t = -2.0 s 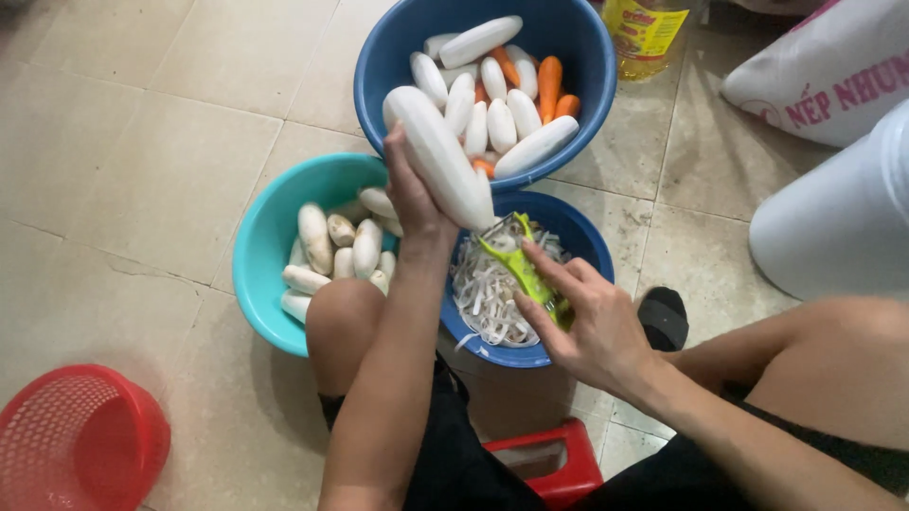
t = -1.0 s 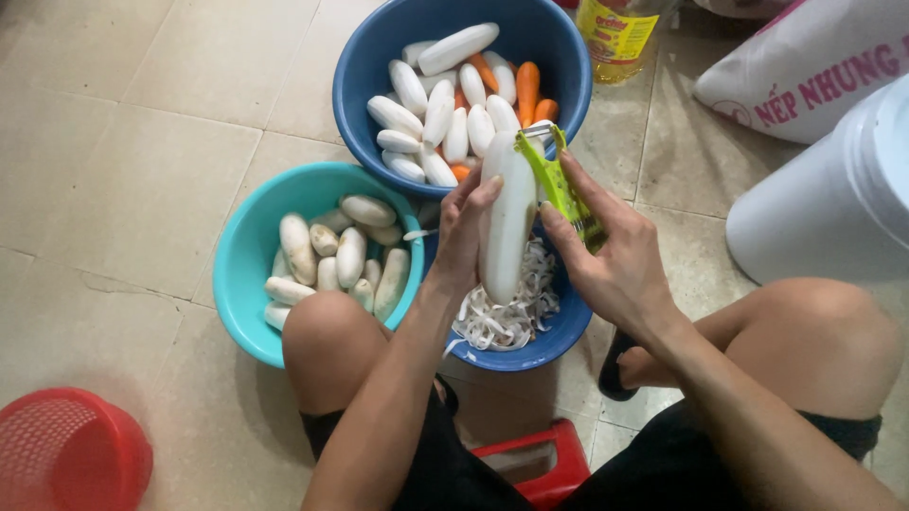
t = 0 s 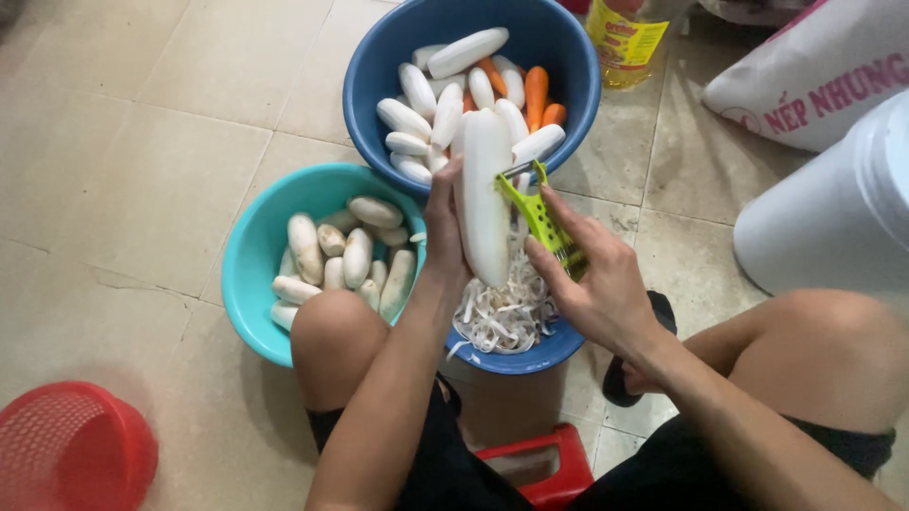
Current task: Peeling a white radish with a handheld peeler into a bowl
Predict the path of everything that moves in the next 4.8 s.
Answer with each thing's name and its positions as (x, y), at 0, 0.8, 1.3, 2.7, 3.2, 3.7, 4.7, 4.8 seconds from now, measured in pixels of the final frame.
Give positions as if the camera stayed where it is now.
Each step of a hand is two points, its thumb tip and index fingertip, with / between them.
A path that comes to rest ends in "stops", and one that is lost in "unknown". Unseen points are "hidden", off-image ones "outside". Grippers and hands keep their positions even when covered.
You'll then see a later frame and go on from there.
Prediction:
green handheld peeler: (540, 217) (550, 202) (507, 268) (527, 226) (515, 273) (553, 207) (514, 288) (518, 280)
long white radish: (484, 197) (502, 208) (429, 169) (482, 196) (422, 167) (499, 214) (428, 159) (432, 165)
left hand: (462, 144)/(496, 144) (494, 165)/(492, 144) (383, 120)/(415, 121) (463, 155)/(469, 136) (374, 126)/(402, 117) (485, 161)/(505, 152) (389, 115)/(410, 114) (396, 120)/(420, 120)
right hand: (526, 246)/(540, 186) (535, 225)/(550, 167) (507, 308)/(507, 248) (523, 261)/(531, 203) (513, 309)/(516, 248) (536, 239)/(552, 173) (515, 324)/(514, 265) (519, 317)/(520, 257)

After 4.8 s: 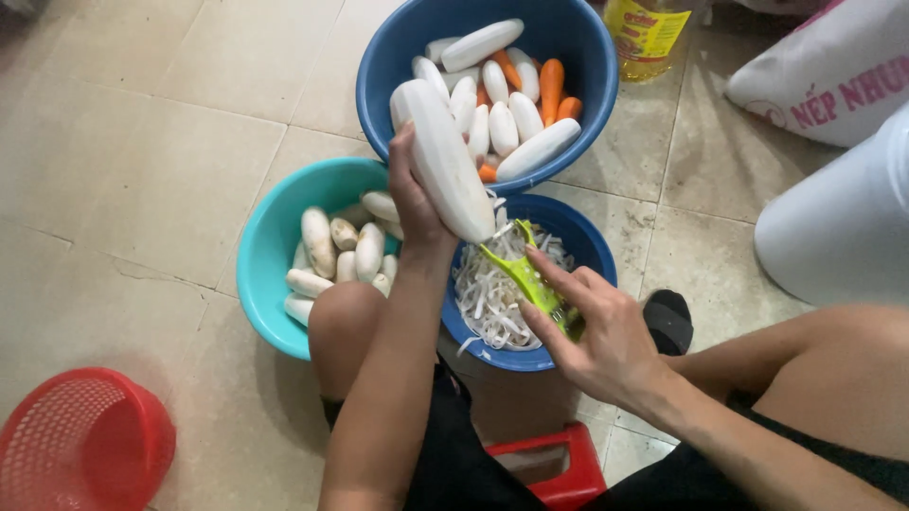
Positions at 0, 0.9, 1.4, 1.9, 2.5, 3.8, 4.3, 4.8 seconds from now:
green handheld peeler: (530, 278) (563, 200) (570, 189) (519, 285) (553, 209) (531, 265) (526, 294) (541, 265)
long white radish: (443, 160) (515, 199) (520, 211) (402, 159) (491, 204) (409, 186) (405, 169) (446, 188)
left hand: (408, 115)/(432, 114) (487, 157)/(511, 147) (510, 160)/(519, 147) (383, 113)/(413, 116) (483, 155)/(504, 143) (425, 127)/(446, 118) (395, 120)/(393, 124) (418, 134)/(452, 134)
right hand: (530, 316)/(531, 255) (550, 231)/(565, 165) (550, 218)/(568, 149) (518, 324)/(517, 265) (539, 238)/(550, 171) (528, 299)/(536, 231) (524, 326)/(521, 271) (534, 301)/(535, 237)

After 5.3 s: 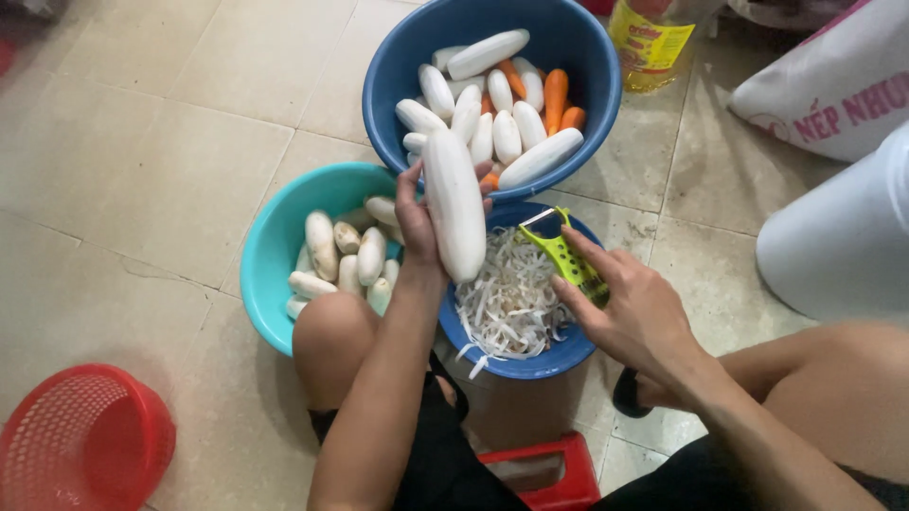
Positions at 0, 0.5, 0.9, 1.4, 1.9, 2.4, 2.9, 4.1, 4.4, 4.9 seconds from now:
green handheld peeler: (564, 255) (601, 256) (640, 291) (625, 315) (603, 266) (565, 216) (570, 190) (505, 278) (539, 226) (578, 189)
long white radish: (454, 204) (424, 155) (496, 116) stops
thick white radish: (384, 210) (384, 210) (384, 210) (387, 190) (387, 170) (447, 175) (479, 182) (343, 152) (350, 172) (483, 198)
left hand: (421, 160)/(468, 157) (491, 168)/(468, 167) (468, 151)/(455, 126) (407, 184)/(374, 194) (425, 186)/(416, 174) (473, 149)/(523, 162) (503, 149)/(539, 150) (390, 132)/(436, 116) (451, 144)/(487, 138) (510, 177)/(520, 144)
right hand: (554, 290)/(561, 234) (577, 284)/(600, 221) (610, 322)/(644, 244) (609, 358)/(627, 273) (587, 300)/(613, 225) (546, 244)/(566, 176) (553, 217)/(575, 152) (501, 312)/(514, 247) (529, 256)/(548, 190) (564, 218)/(584, 155)

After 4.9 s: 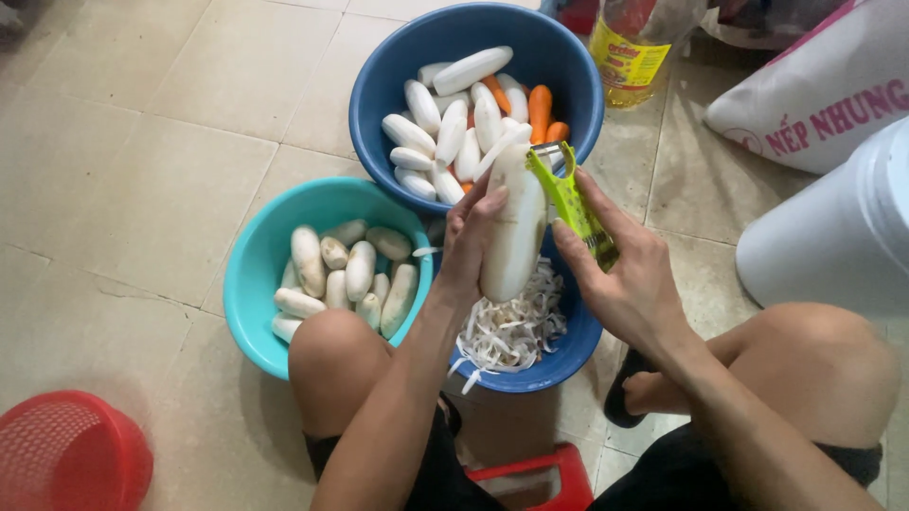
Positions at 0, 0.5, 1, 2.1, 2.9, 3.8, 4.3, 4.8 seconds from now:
green handheld peeler: (571, 203) (540, 234) (498, 282) (576, 202) (521, 250) (504, 294) (542, 239) (568, 205)
thick white radish: (514, 221) (491, 201) (420, 175) (513, 218) (459, 185) (422, 174) (472, 195) (510, 223)
left hand: (503, 192)/(512, 159) (474, 171)/(481, 155) (372, 154)/(402, 147) (506, 199)/(507, 150) (439, 156)/(448, 145) (382, 144)/(409, 142) (453, 163)/(482, 149) (505, 201)/(510, 168)
right hand: (558, 232)/(575, 170) (532, 268)/(549, 202) (495, 314)/(503, 253) (563, 227)/(579, 168) (510, 280)/(523, 217) (498, 326)/(505, 266) (525, 262)/(537, 199) (551, 234)/(573, 169)

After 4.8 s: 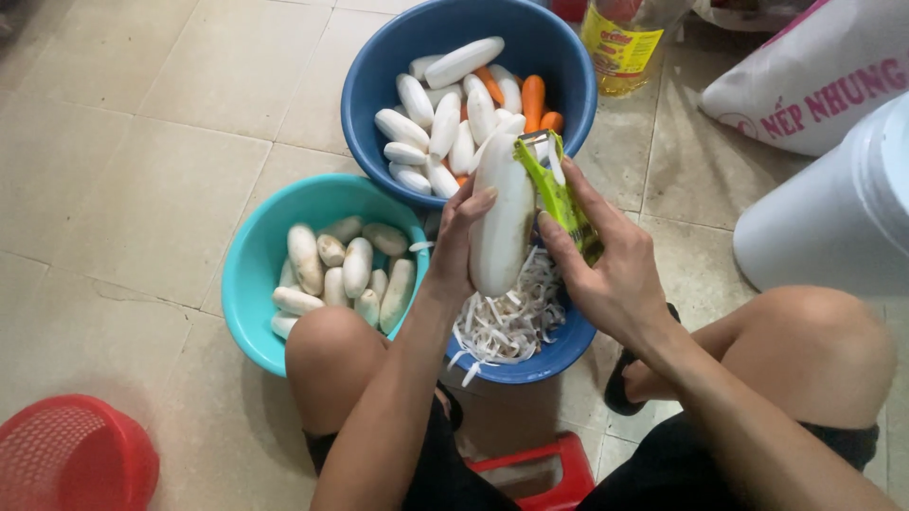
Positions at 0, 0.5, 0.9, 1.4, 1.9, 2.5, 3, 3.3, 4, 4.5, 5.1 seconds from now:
green handheld peeler: (557, 194) (508, 266) (514, 253) (553, 197) (557, 194) (505, 276) (536, 225) (552, 195) (512, 252) (494, 265) (507, 251)
thick white radish: (501, 214) (438, 167) (452, 175) (497, 206) (503, 212) (437, 169) (460, 186) (500, 212) (463, 181) (427, 182) (430, 181)
left hand: (496, 193)/(500, 160) (417, 144)/(427, 133) (419, 148)/(453, 143) (481, 160)/(496, 140) (490, 176)/(504, 149) (409, 139)/(429, 134) (428, 149)/(471, 135) (479, 173)/(506, 164) (438, 154)/(456, 150) (387, 152)/(414, 149) (389, 132)/(429, 129)
right hand: (541, 224)/(561, 159) (501, 300)/(512, 234) (507, 286)/(516, 222) (536, 226)/(556, 157) (542, 218)/(556, 155) (500, 306)/(506, 245) (522, 251)/(539, 189) (534, 224)/(554, 155) (507, 288)/(518, 224) (489, 298)/(495, 234) (501, 284)/(512, 216)

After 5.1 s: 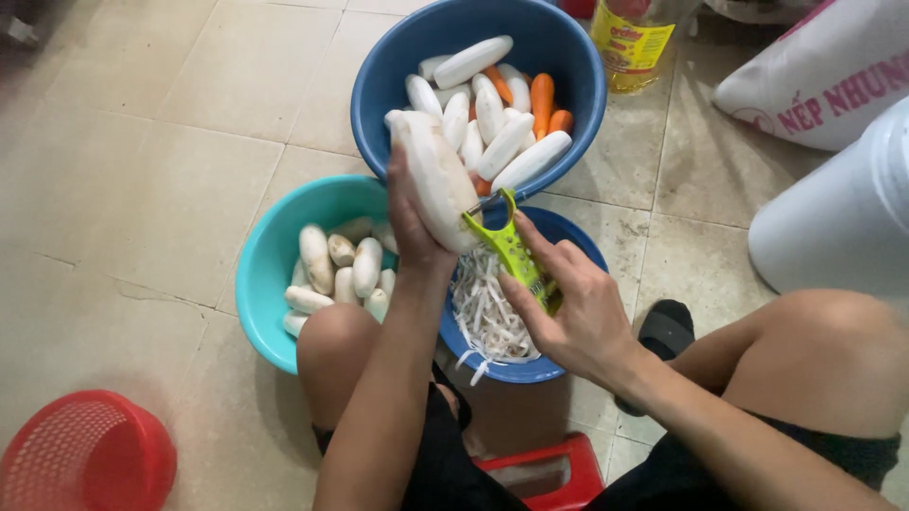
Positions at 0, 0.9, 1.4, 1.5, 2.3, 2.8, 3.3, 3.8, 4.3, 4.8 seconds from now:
green handheld peeler: (511, 250) (561, 198) (532, 224) (516, 251) (543, 200) (555, 191) (504, 281) (536, 216) (516, 261) (557, 193)
thick white radish: (436, 180) (498, 214) (486, 197) (467, 183) (498, 208) (504, 212) (425, 167) (490, 197) (422, 170) (509, 213)
left hand: (394, 133)/(435, 129) (480, 179)/(491, 147) (468, 163)/(471, 131) (436, 150)/(443, 126) (483, 162)/(489, 139) (490, 177)/(499, 154) (373, 137)/(412, 126) (483, 157)/(464, 130) (383, 125)/(414, 120) (503, 174)/(495, 139)
right hand: (505, 283)/(516, 215) (547, 230)/(566, 164) (527, 258)/(540, 192) (513, 287)/(524, 221) (530, 232)/(552, 163) (543, 222)/(564, 154) (502, 318)/(505, 256) (523, 248)/(541, 183) (513, 299)/(519, 231) (541, 224)/(564, 155)

